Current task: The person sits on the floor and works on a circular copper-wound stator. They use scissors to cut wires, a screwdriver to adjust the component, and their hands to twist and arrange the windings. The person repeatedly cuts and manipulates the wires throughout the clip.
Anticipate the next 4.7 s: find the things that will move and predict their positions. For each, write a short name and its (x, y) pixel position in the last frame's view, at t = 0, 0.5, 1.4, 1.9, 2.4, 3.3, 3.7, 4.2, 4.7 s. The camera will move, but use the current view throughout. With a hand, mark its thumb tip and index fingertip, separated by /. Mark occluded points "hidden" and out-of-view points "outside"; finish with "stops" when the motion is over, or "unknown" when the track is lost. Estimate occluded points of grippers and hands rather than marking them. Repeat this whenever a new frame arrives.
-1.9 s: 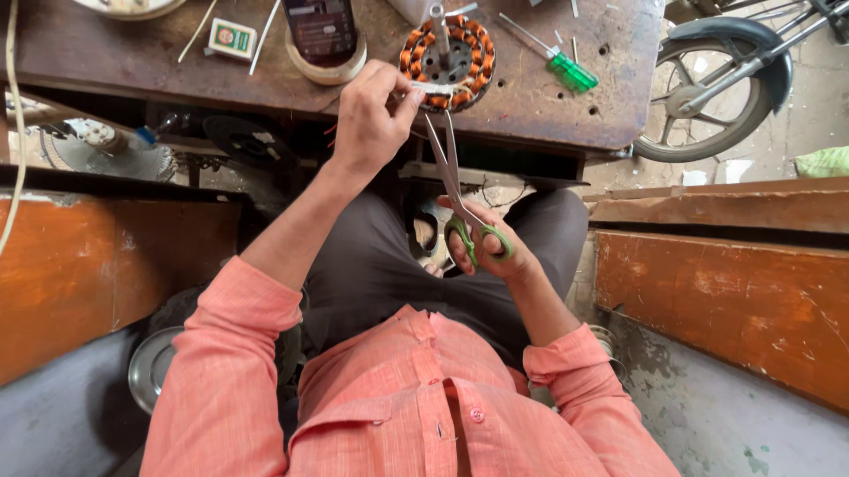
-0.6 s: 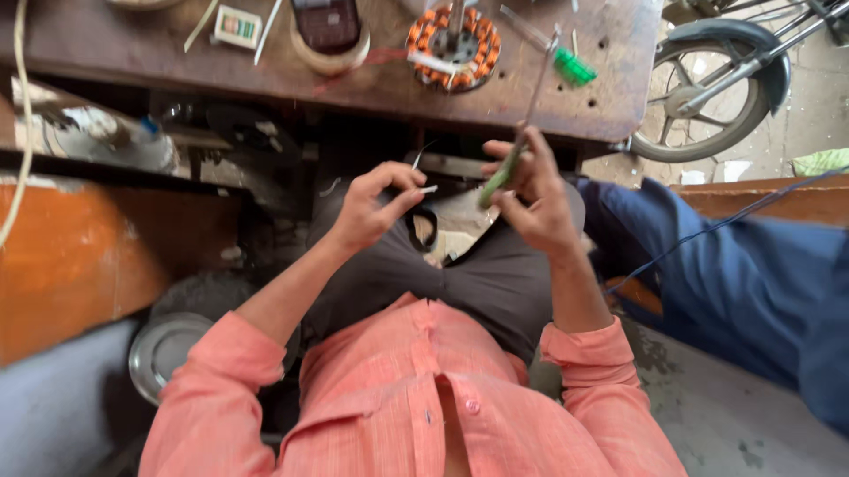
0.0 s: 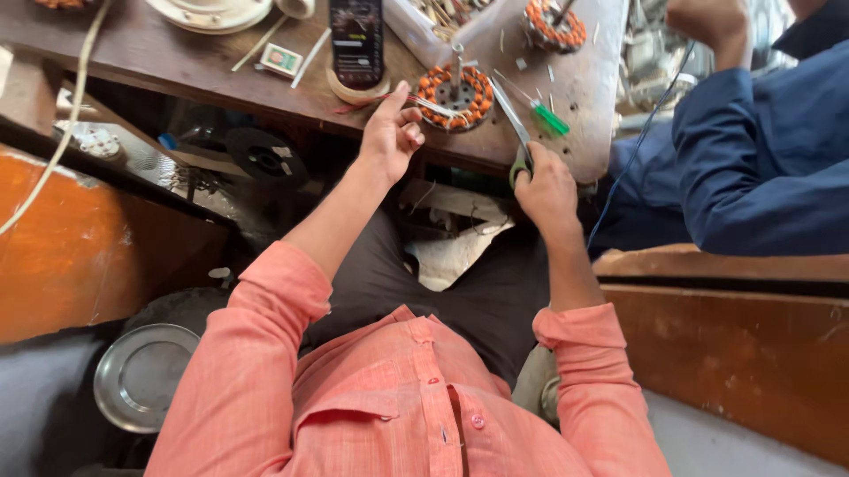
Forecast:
copper-wound stator with lead wires: (454, 97) (456, 94) (469, 98) (470, 116) (454, 115) (454, 112) (456, 114) (453, 114) (448, 109)
left hand: (401, 82)/(408, 93) (410, 118)/(416, 109) (484, 29)/(489, 44) (499, 75)/(500, 74) (435, 120)/(420, 124) (433, 110)/(430, 110) (436, 118)/(438, 108) (430, 180)/(400, 134) (450, 155)/(437, 110)
right hand: (523, 170)/(531, 143) (442, 123)/(440, 106) (502, 36)/(499, 37) (499, 66)/(494, 64) (488, 144)/(491, 141) (465, 81)/(470, 73) (452, 143)/(473, 114) (449, 135)/(454, 131) (462, 171)/(468, 157)

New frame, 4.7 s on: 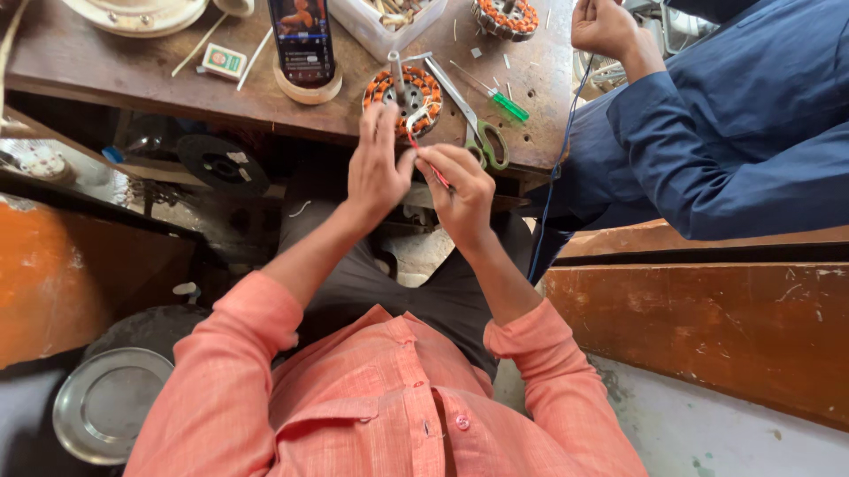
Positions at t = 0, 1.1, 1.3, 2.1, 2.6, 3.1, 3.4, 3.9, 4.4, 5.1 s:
green-handled scissors: (472, 122) (471, 122) (480, 126) (435, 217) (429, 210) (432, 207) (432, 213) (428, 210) (436, 207) (446, 213)
left hand: (410, 148)/(391, 104) (411, 137)/(410, 125) (402, 134)/(398, 129) (407, 140)/(406, 131) (400, 137)/(406, 133) (401, 149)/(401, 142) (407, 144)/(408, 138) (405, 149)/(408, 148) (407, 140)/(409, 135) (420, 156)/(426, 145)
right hand: (420, 163)/(424, 149) (465, 154)/(487, 125) (475, 156)/(497, 122) (411, 258)/(427, 196) (408, 252)/(430, 197) (412, 248)/(437, 198) (408, 255)/(435, 201) (406, 252)/(432, 199) (406, 256)/(443, 198) (427, 269)/(447, 211)

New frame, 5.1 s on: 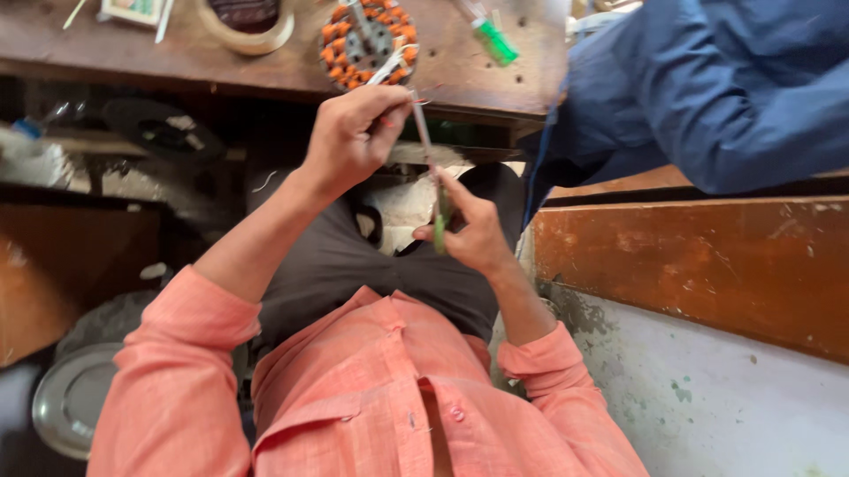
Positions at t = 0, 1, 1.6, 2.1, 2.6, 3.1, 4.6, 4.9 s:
green-handled scissors: (434, 172) (446, 171) (455, 174) (453, 173) (468, 142) (459, 68) (456, 52) (456, 52)
left hand: (400, 110)/(406, 97) (413, 110)/(416, 100) (427, 107)/(428, 88) (425, 112)/(429, 100) (417, 104)/(416, 93) (410, 133)/(409, 125) (383, 103)/(388, 106) (388, 113)/(389, 113)
right hand: (416, 236)/(434, 169) (422, 211)/(456, 156) (432, 217)/(463, 163) (427, 225)/(458, 164) (434, 186)/(478, 126) (460, 113)/(477, 62) (411, 122)/(425, 92) (410, 121)/(419, 113)

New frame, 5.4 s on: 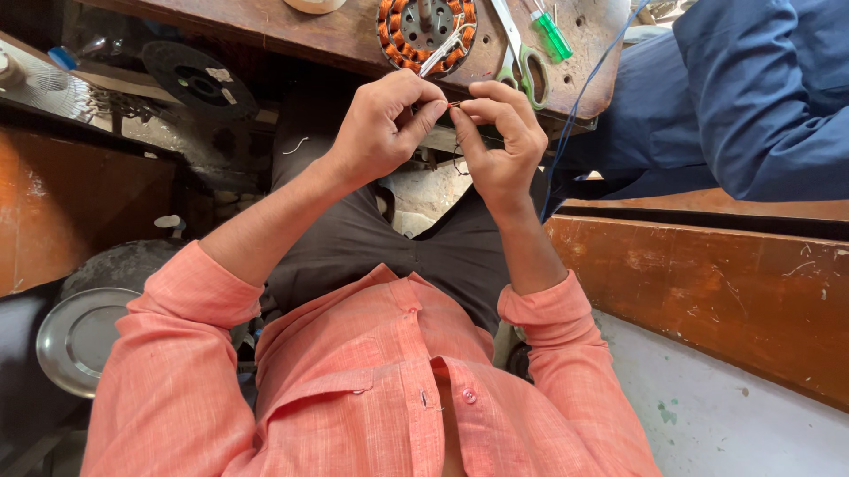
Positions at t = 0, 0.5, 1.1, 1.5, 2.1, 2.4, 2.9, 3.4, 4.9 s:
copper-wound stator with lead wires: (426, 28) (427, 29) (426, 30) (426, 30) (426, 28) (424, 28) (419, 23) (595, 70) (455, 184)
left hand: (441, 109)/(439, 104) (440, 127)/(437, 117) (433, 124)/(432, 115) (435, 129)/(436, 121) (434, 133)/(434, 123) (402, 116)/(387, 86) (421, 170)/(415, 157) (423, 182)/(417, 172) (432, 277)/(416, 120)
right hand: (455, 112)/(467, 104) (451, 123)/(469, 101) (446, 116)/(438, 124) (447, 124)/(437, 137) (440, 143)/(445, 140) (492, 76)/(475, 93) outside/(448, 4) (602, 86)/(591, 59) (500, 169)/(462, 141)

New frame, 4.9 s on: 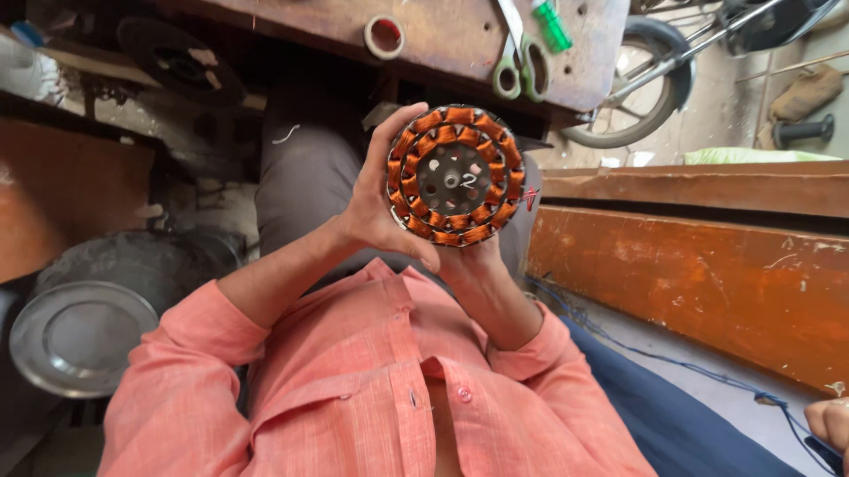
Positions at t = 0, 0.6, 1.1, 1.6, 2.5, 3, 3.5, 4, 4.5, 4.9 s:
copper-wound stator with lead wires: (455, 176) (437, 148) (340, 170) (344, 196) (348, 202) (348, 210) (315, 235) (326, 239) (309, 236) (311, 249)
green-handled screwdriver: (544, 12) (544, 12) (541, 10) (477, 206) (436, 230) (418, 249) (437, 285) (433, 262) (392, 302) (407, 310)
left hand: (429, 270)/(414, 109) (367, 172)/(432, 117) (307, 211)/(316, 118) (284, 241)/(326, 140) (289, 219)/(336, 154) (239, 184)/(356, 169) (236, 128)/(360, 183) (278, 176)/(383, 185) (219, 165)/(363, 190) (210, 206)/(369, 182)
right hand: (497, 161)/(459, 131) (482, 184)/(445, 200) (548, 13)/(557, 7) (519, 236)/(537, 211) (430, 232)/(456, 228) (406, 249)/(426, 252) (473, 290)/(498, 272) (479, 256)/(501, 229) (439, 318)/(473, 292) (431, 312)/(428, 275)

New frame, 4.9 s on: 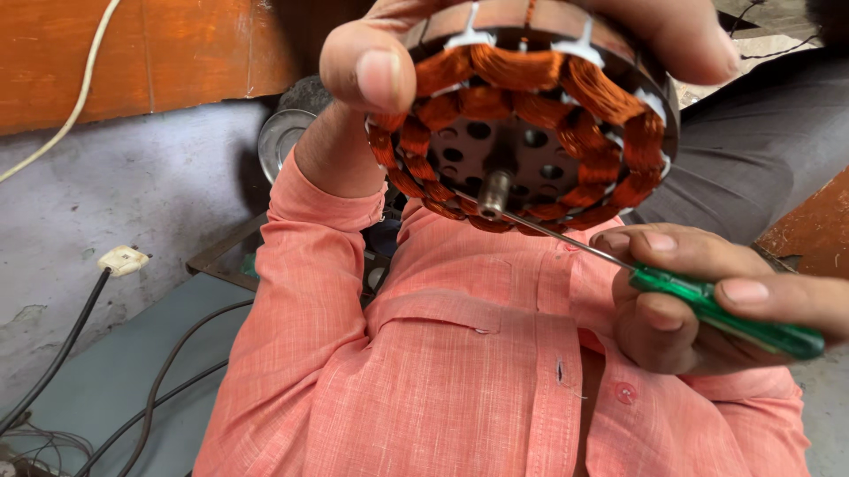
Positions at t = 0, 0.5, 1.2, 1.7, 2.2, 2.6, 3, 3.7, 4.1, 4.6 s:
copper-wound stator with lead wires: (520, 126) (544, 119) (550, 101) (594, 146) (653, 105) (596, 79) (562, 114) (556, 112) (584, 128) (589, 127)
green-handled screwdriver: (637, 273) (644, 259) (637, 188) (629, 113) (782, 59) outside outside (824, 239) (793, 267) (813, 276)
left hand: (397, 22)/(645, 34) (413, 61)/(684, 29) outside/(673, 90) (623, 11)/(667, 93) (608, 167)/(630, 157) (560, 115)/(575, 151) (539, 182)/(555, 168) (531, 184)/(550, 156) (540, 172)/(570, 162) (555, 158)/(586, 167)
right hand: (641, 265)/(657, 213) (697, 248)/(733, 232) outside (601, 160)/(647, 129) (693, 65)/(702, 85) outside outside outside (774, 352)/(847, 289) (742, 264)/(789, 214)

